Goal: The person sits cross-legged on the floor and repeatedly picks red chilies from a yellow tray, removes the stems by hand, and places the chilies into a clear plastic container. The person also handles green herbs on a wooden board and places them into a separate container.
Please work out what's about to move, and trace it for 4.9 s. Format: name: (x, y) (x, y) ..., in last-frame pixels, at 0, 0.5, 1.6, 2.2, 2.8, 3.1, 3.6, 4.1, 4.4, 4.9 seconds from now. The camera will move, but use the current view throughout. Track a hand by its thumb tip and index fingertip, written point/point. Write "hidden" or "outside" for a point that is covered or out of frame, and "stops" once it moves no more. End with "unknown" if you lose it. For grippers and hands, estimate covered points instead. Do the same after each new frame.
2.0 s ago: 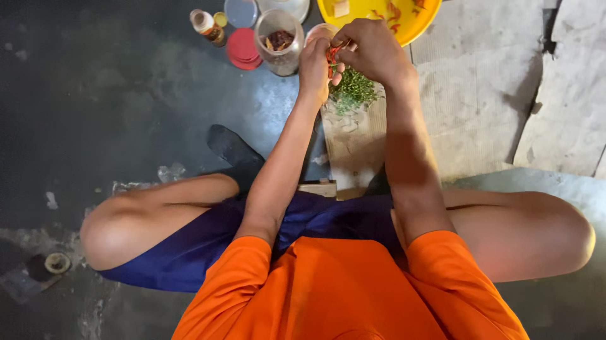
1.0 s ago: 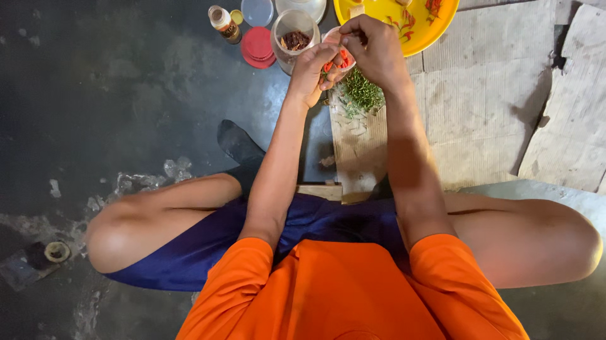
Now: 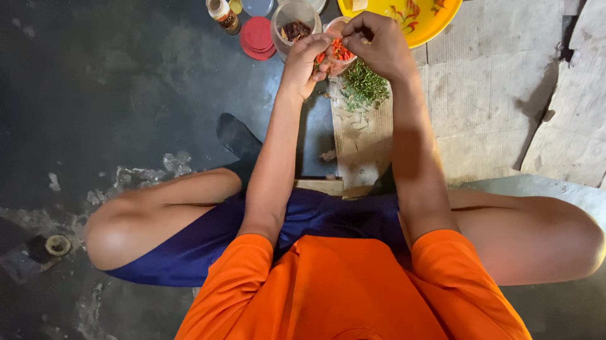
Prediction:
handful of red chilies: (320, 59) (327, 67) (325, 61) (330, 66) stops
left hand: (325, 41)/(330, 41) (332, 50)/(337, 59) (325, 37)/(334, 46) (336, 50)/(337, 56) (330, 48)/(332, 54) (334, 47)/(338, 61) (323, 39)/(338, 55) (323, 40)/(339, 51) (324, 40)/(337, 48) (334, 45)/(337, 59)
right hand: (346, 41)/(349, 34) (343, 47)/(345, 41) (349, 46)/(346, 38) (347, 49)/(345, 42) (351, 45)/(349, 29) (346, 51)/(348, 45) (340, 56)/(336, 49) (335, 66)/(339, 56) (338, 62)/(342, 55) (343, 53)/(343, 47)

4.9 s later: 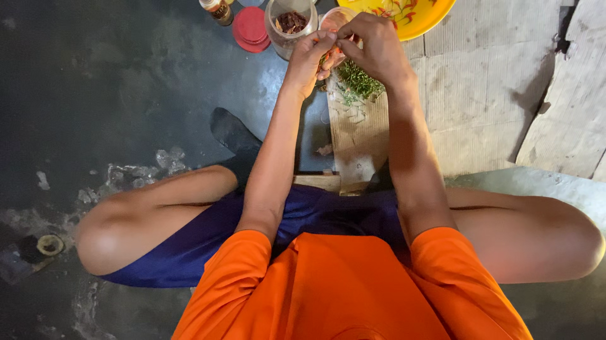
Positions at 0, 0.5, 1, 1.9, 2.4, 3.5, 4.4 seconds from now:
handful of red chilies: (326, 58) (319, 46) (313, 47) (327, 57) (328, 55) (328, 62) (329, 62)
left hand: (331, 34)/(334, 48) (333, 42)/(333, 45) (327, 40)/(328, 41) (331, 40)/(334, 48) (324, 35)/(337, 43) (336, 45)/(337, 52) (336, 44)/(340, 53)
right hand: (340, 42)/(341, 35) (343, 42)/(343, 37) (357, 36)/(354, 36) (351, 47)/(352, 41) (352, 62)/(353, 55) (350, 44)/(346, 35) (354, 45)/(346, 37)

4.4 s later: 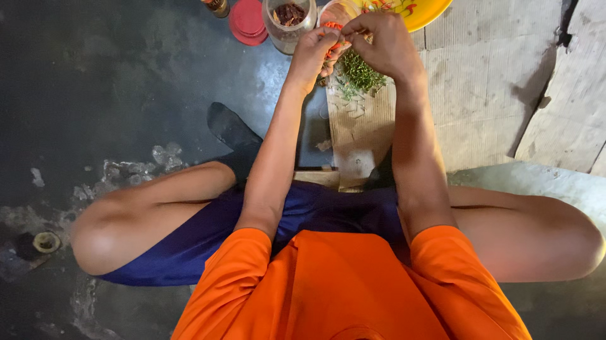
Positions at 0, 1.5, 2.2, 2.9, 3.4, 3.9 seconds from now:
handful of red chilies: (329, 53) (339, 63) stops
left hand: (337, 34)/(340, 44) (342, 35)/(346, 46) (337, 32)/(356, 52) (345, 41)/(347, 48) (351, 44)/(347, 53) (350, 43)/(346, 52)
right hand: (355, 36)/(347, 27) (352, 48)/(361, 45) (358, 52)/(355, 43) (364, 36)/(363, 35) (365, 37)/(364, 33) (360, 40)/(363, 34)

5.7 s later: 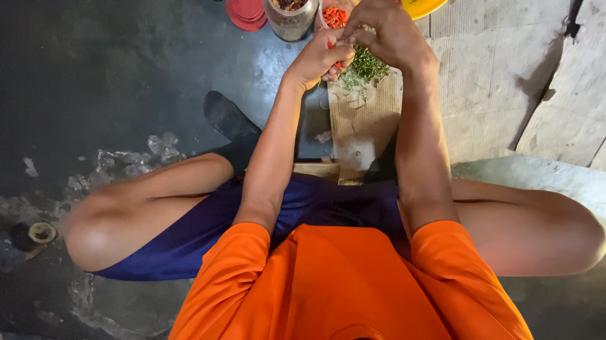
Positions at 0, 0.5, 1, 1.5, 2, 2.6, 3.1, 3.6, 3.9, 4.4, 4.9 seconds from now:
handful of red chilies: (338, 64) (334, 54) (331, 53) (330, 52) (333, 52) (332, 45) (334, 48) (334, 47) (336, 49) (335, 57) (336, 58)
left hand: (354, 51)/(352, 49) (348, 32)/(348, 36) (345, 30)/(346, 36) (342, 29)/(341, 39) (343, 29)/(344, 35) (330, 14)/(346, 23) (332, 13)/(348, 25) (335, 17)/(348, 26) (344, 24)/(345, 34) (347, 35)/(351, 42) (349, 35)/(350, 45)
right hand: (355, 39)/(352, 33) (361, 31)/(362, 26) (361, 27)/(361, 22) (359, 28)/(358, 22) (362, 21)/(360, 11) (368, 37)/(372, 27) (342, 42)/(343, 33) (361, 14)/(361, 10) (356, 21)/(357, 15) (362, 24)/(362, 27) (356, 36)/(360, 25)

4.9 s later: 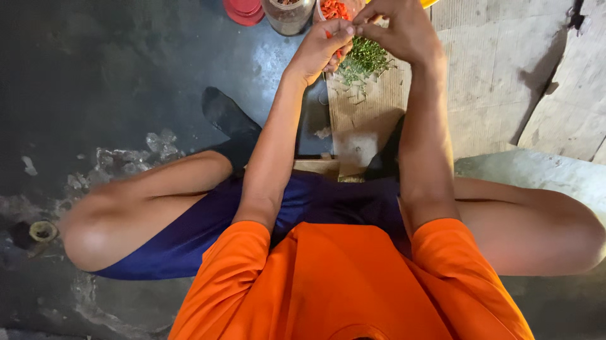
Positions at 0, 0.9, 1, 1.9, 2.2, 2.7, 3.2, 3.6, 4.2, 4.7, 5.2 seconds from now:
handful of red chilies: (337, 53) (334, 46) (334, 45) (336, 48) (336, 49) (339, 45) (339, 42) (339, 43) (334, 35) stops
left hand: (350, 29)/(351, 40) (337, 14)/(350, 1) (336, 14)/(348, 3) (345, 24)/(347, 28) (346, 26)/(348, 29) (348, 20)/(347, 24) (345, 17)/(347, 16) (345, 21)/(347, 21) (331, 4)/(341, 1) (324, 0)/(344, 6) outside/(344, 16)
right hand: (358, 30)/(361, 19) (353, 30)/(349, 25) (351, 33)/(349, 28) (366, 15)/(365, 11) (358, 25)/(359, 18) (367, 12)/(368, 10) (359, 3)/(361, 8) outside/(376, 1) (347, 36)/(350, 18) (339, 31)/(339, 19) (345, 26)/(344, 23)

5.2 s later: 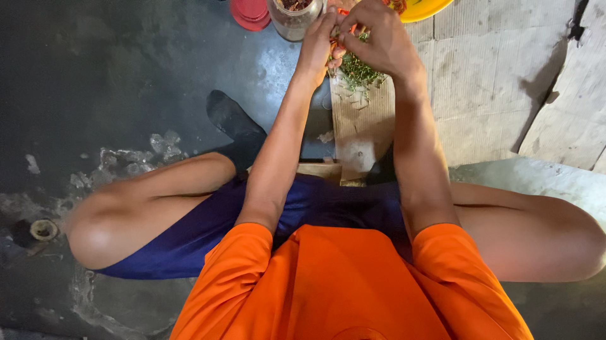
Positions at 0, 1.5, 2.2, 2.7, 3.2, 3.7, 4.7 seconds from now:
handful of red chilies: (334, 44) (336, 52) (329, 35) (325, 27) (327, 32) (328, 37) (329, 47)
left hand: (331, 9)/(346, 25) (345, 26)/(349, 31) (324, 10)/(335, 13) (341, 12)/(343, 24) (339, 11)/(344, 17) (337, 11)/(338, 20) outside/(353, 9)
right hand: (348, 34)/(347, 32) (359, 26)/(357, 22) (335, 40)/(347, 29) (358, 12)/(357, 9) (357, 12)/(357, 9) (367, 20)/(366, 18) (331, 32)/(332, 16)

